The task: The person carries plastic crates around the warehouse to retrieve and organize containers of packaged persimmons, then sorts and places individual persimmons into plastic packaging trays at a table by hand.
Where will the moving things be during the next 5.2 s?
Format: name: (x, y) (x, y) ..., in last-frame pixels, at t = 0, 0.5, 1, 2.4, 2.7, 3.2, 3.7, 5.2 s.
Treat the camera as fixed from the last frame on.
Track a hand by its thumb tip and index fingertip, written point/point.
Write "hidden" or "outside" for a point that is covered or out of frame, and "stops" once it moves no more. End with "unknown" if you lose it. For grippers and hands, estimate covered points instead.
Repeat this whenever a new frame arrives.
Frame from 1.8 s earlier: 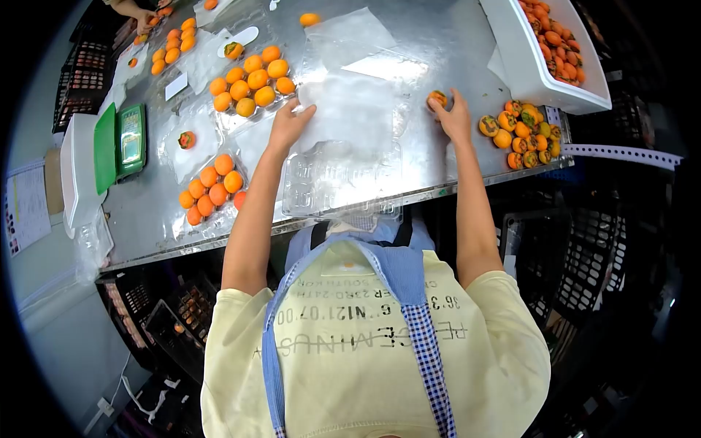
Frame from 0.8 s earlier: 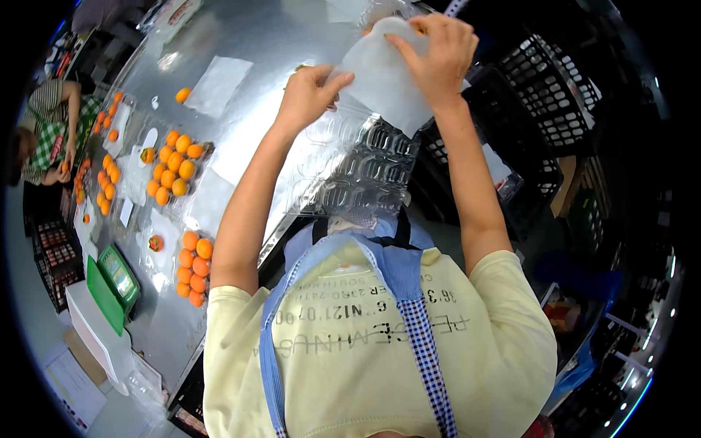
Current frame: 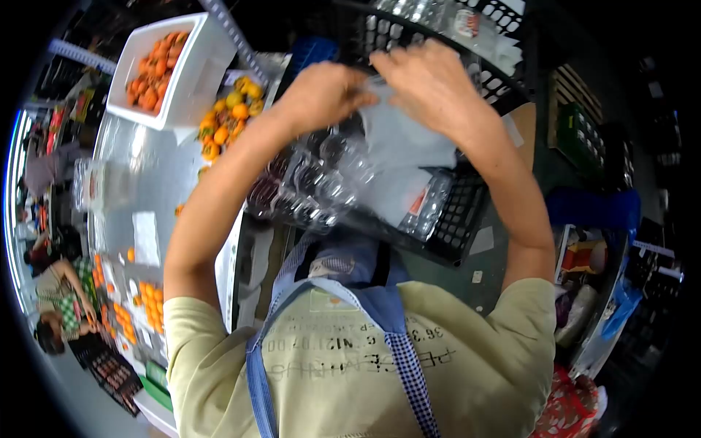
open clear plastic clamshell tray: (329, 164) (428, 17) outside (433, 21) hidden hidden hidden hidden
white foam sheet: (405, 134) (495, 41) outside (475, 46) hidden hidden hidden hidden
black plastic crate with empty packaging: (405, 203) (405, 203) (405, 203) (405, 203) (405, 203) (405, 203) (391, 177) (394, 184)
clear clamshell with red label and foam sheet: (405, 203) (405, 203) (405, 203) (405, 203) (405, 203) (405, 203) (388, 188) (386, 179)
left hand: (370, 100)/(363, 90) outside outside (400, 30)/(425, 22) (395, 32)/(411, 38) (335, 59)/(337, 48) (304, 166)/(297, 160) (304, 165)/(294, 155)
right hand: (395, 84)/(387, 63) (513, 1)/outside outside (456, 37)/(459, 25) (459, 48)/(460, 39) (436, 75)/(440, 69) (419, 172)/(435, 164) (468, 183)/(481, 170)

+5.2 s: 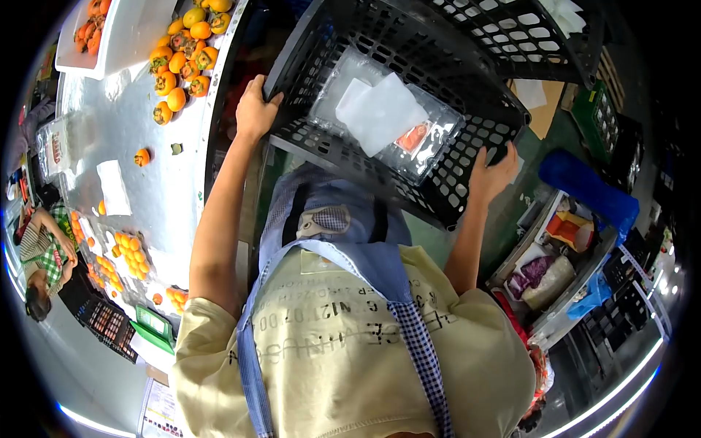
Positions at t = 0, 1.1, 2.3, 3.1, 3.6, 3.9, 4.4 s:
black plastic crate with empty packaging: (392, 115) (396, 103) (533, 262) (605, 154) (608, 102) (597, 91) (598, 93)
clear clamshell with red label and foam sheet: (386, 116) (388, 116) (526, 272) (613, 163) (615, 108) (601, 97) (599, 99)
left hand: (281, 94)/(268, 80) (284, 96)/(279, 81) (508, 260)/(517, 243) (577, 182)/(582, 165) (585, 168)/(582, 157) (570, 155)/(567, 146) (570, 155)/(567, 146)
right hand: (486, 145)/(505, 137) (468, 154)/(493, 148) (535, 322)/(536, 319) (632, 205)/(631, 202) (626, 82)/(623, 75) (606, 58)/(603, 51) (606, 57)/(603, 52)

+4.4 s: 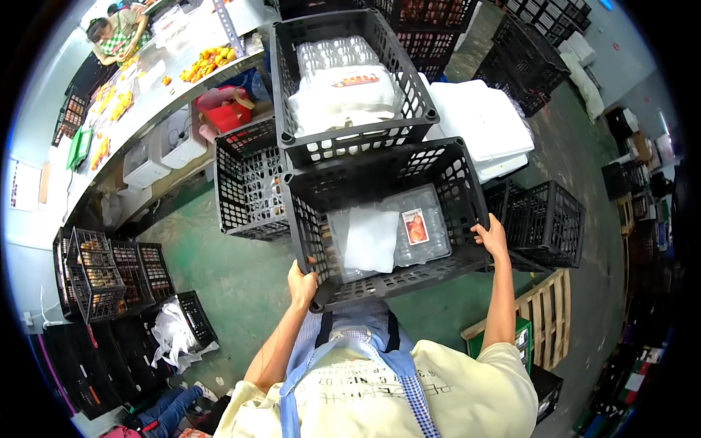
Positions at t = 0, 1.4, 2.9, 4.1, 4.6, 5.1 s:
clear clamshell with red label and foam sheet: (389, 234) (483, 271) hidden hidden hidden hidden
left hand: (313, 276)/(312, 263) (488, 273)/(488, 258) (555, 240)/(550, 236) (582, 241)/(583, 244) (566, 184)/(565, 188) (554, 107)/(554, 107)
right hand: (478, 225)/(479, 219) (453, 369)/(453, 368) (663, 285)/(665, 280) (615, 162)/(613, 160) (588, 137)/(587, 138) (579, 103)/(579, 104)

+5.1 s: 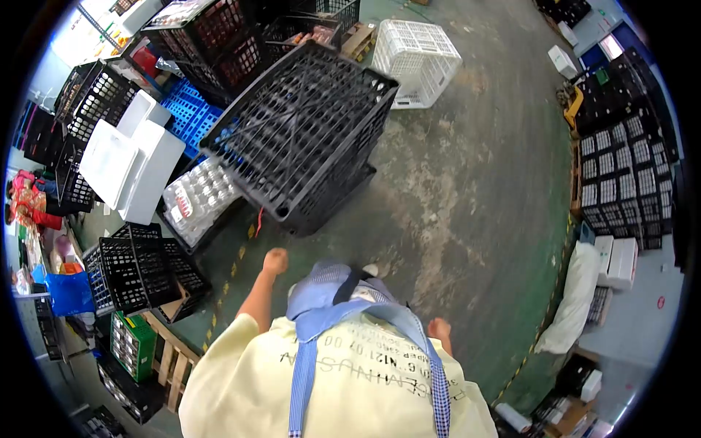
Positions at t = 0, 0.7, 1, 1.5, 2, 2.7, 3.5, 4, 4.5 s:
clear labeled pack of persimmons: hidden hidden hidden hidden outside outside (163, 15) (165, 18) (166, 21)
clear labeled pack of red and yellow persimmons: hidden hidden hidden hidden outside outside (209, 7) outside outside
left hand: (284, 255)/(285, 254) (356, 207)/(356, 209) (379, 193)/(380, 194) (397, 146)/(398, 148) (351, 53)/(353, 57) (202, 3)/outside (168, 13)/(159, 17) stops
right hand: (436, 317)/(433, 319) (481, 168)/(480, 171) (476, 114)/(477, 118) (362, 21)/(359, 23) outside outside (206, 6)/(200, 3) outside outside

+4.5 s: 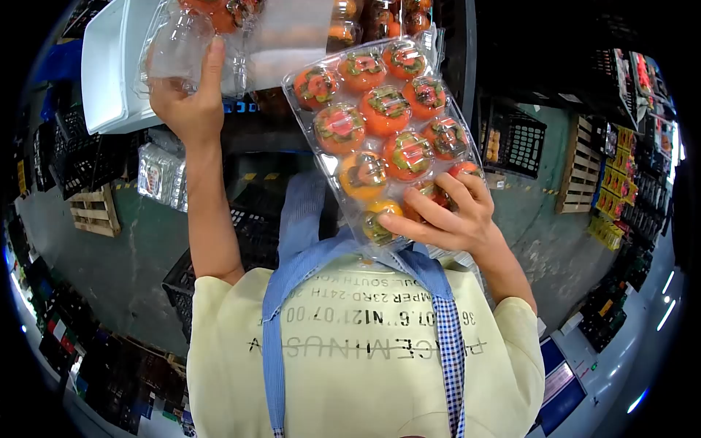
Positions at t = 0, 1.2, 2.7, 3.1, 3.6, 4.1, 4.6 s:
clear labeled pack of persimmons: (203, 44) (214, 16) (304, 28) (311, 36) stops
clear labeled pack of red and yellow persimmons: (383, 137) (405, 126) (397, 39) (397, 39) (397, 39) hidden hidden
left hand: (219, 44)/(184, 29) (225, 45)/(194, 33) (270, 105)/(229, 72) (227, 105)/(213, 79) (223, 84)/(193, 68) outside outside
right hand: (405, 207)/(378, 215) (450, 183)/(473, 151) (382, 95)/(391, 82) (357, 141)/(388, 132) (362, 151)/(376, 131) (360, 152)/(381, 129) (381, 146)/(386, 124)

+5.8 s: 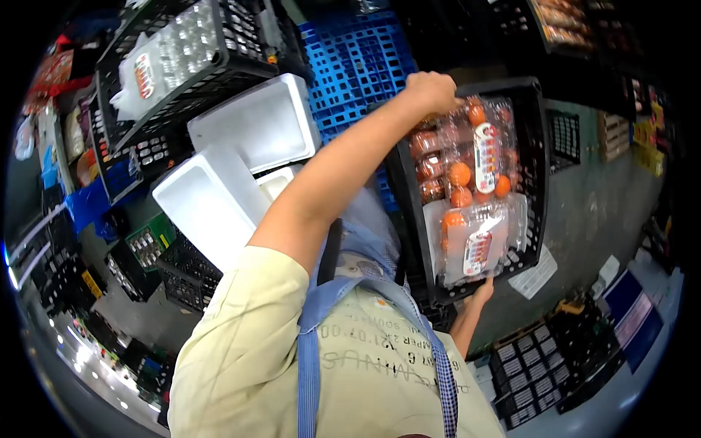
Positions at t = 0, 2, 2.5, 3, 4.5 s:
black plastic crate of packaged persimmons: (473, 188) (86, 101) (125, 89) (106, 43) (268, 58)
left hand: (464, 107)/(444, 96) (38, 159)/(44, 154) (33, 167)/(37, 166) (52, 196)/(53, 196) (429, 225)/(434, 217)

